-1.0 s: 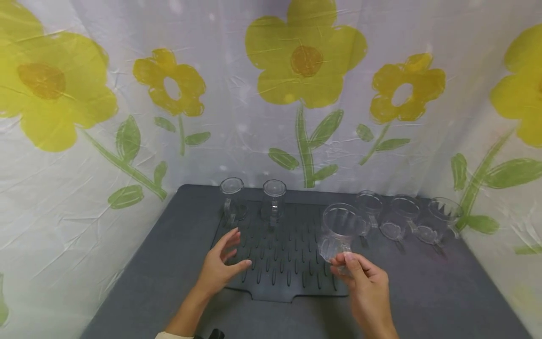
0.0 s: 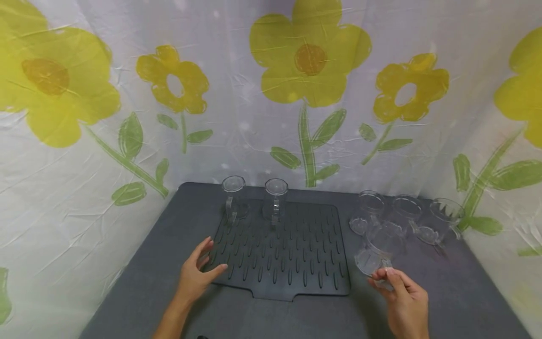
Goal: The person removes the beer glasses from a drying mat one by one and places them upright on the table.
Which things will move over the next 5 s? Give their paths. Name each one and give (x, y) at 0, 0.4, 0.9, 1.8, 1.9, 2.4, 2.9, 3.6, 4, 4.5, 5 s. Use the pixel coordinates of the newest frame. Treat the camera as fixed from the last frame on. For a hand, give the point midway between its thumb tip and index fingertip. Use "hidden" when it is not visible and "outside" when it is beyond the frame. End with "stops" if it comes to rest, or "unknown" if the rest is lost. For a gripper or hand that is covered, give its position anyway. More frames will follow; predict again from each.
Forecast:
clear beer mug: (379, 249) (380, 254) (381, 259) (379, 261) (379, 261) (379, 261) stops
left hand: (214, 250) (211, 253) (211, 260) (212, 266) stops
right hand: (376, 267) (378, 270) (380, 274) (376, 276) (376, 276) (377, 275) (379, 275) (415, 271) (420, 266) (380, 246) (337, 224)

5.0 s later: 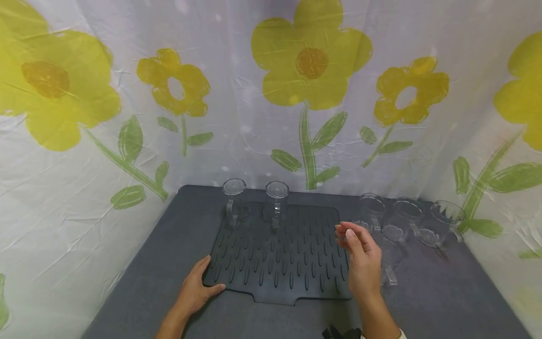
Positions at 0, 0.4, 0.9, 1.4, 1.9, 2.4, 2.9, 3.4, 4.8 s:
clear beer mug: (276, 203) (276, 203) (276, 203) (276, 203) (276, 203) (276, 203) (276, 203) (278, 203) (310, 209)
right hand: (340, 227) (321, 212) (308, 201) (292, 198) (280, 202) (272, 205) (267, 208) (269, 211) (302, 225)

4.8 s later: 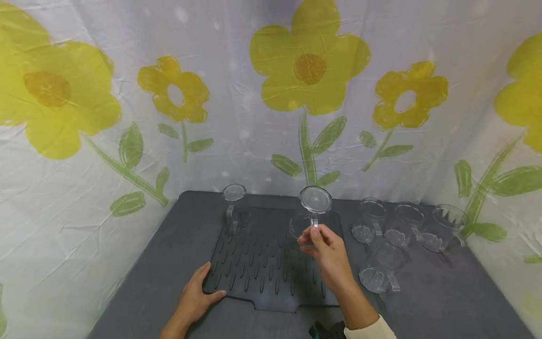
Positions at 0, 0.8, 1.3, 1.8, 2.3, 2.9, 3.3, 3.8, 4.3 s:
clear beer mug: (310, 214) (336, 236) (345, 236) (340, 236) (346, 238) (339, 243) (329, 249) (321, 254) (313, 251)
right hand: (302, 231) (329, 259) (332, 259) (331, 266) (325, 272) (314, 275) (305, 282) (300, 286) (329, 269)

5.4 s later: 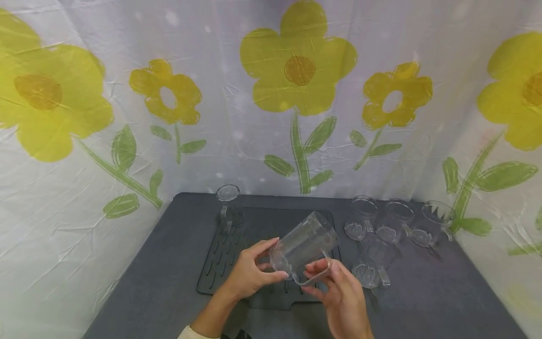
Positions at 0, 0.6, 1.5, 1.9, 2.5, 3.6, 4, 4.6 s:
clear beer mug: (303, 245) (299, 243) (308, 234) (333, 222) (379, 218) (430, 244) (424, 251) (416, 262)
left hand: (279, 253) (281, 258) (272, 255) (253, 249) (218, 249) (204, 261) (206, 270) (208, 275)
right hand: (318, 264) (299, 266) (309, 265) (342, 253) (397, 252) (447, 271) (440, 277) (431, 282)

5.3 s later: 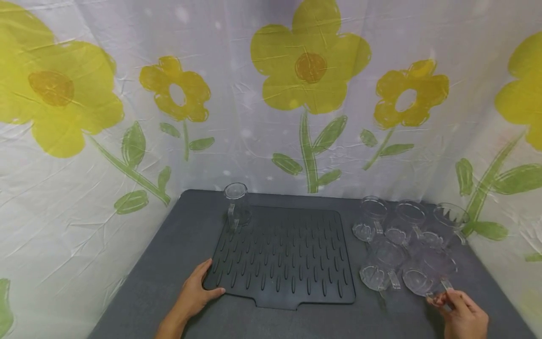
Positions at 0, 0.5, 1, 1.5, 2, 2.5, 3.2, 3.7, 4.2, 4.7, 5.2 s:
right hand: (438, 288) (438, 286) (442, 284) (483, 280) (456, 281) (387, 258) (301, 225) (270, 211) (249, 211) (239, 213) (233, 211)

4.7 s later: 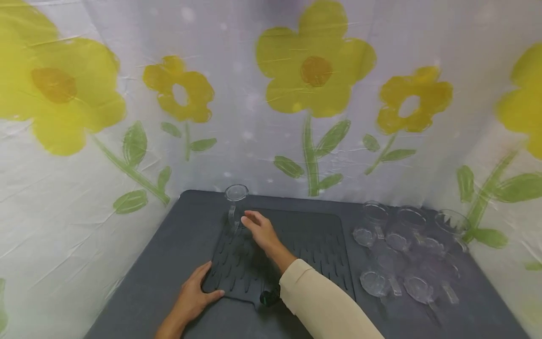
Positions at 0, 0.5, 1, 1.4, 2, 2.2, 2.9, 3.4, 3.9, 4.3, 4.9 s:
clear beer mug: (237, 206) (237, 206) (237, 206) (236, 205) (237, 206) (236, 206) (240, 205) (250, 204) (274, 216) (303, 225) (336, 234)
right hand: (240, 215) (234, 213) (229, 214) (226, 215) (227, 219) (229, 218) (233, 219) (244, 227) (269, 241) (295, 253) (329, 261)

